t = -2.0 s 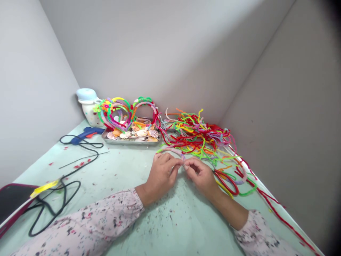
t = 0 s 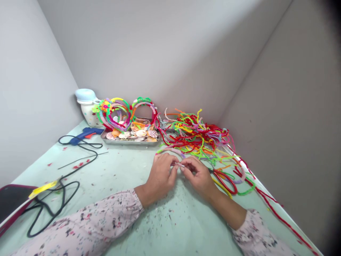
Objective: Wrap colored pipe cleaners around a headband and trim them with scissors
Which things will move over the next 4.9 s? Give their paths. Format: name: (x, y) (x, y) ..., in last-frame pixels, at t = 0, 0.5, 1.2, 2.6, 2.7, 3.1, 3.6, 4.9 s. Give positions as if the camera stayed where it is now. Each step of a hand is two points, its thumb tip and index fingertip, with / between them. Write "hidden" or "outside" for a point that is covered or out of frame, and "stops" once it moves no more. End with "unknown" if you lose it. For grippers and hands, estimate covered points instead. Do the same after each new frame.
right hand: (182, 168)/(180, 165) (182, 167)/(181, 168) (182, 168)/(181, 169) (184, 165)/(185, 175) stops

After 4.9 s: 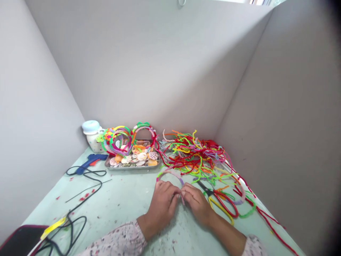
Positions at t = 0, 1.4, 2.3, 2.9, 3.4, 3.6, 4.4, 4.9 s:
right hand: (183, 191)/(185, 202) (184, 190)/(187, 202) (185, 188)/(185, 199) (183, 190)/(179, 189) (184, 192)/(179, 191) (183, 192)/(179, 190) (182, 192)/(180, 193) (183, 191)/(182, 194)

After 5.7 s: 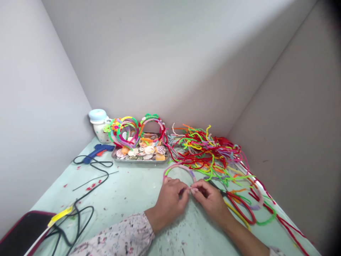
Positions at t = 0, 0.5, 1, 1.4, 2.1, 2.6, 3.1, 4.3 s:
right hand: (192, 189)/(191, 191) (193, 189)/(192, 192) (193, 190)/(193, 193) (193, 190)/(191, 192) (194, 190)/(194, 195) (194, 188)/(197, 197) (195, 188)/(197, 198) (198, 188)/(196, 181)

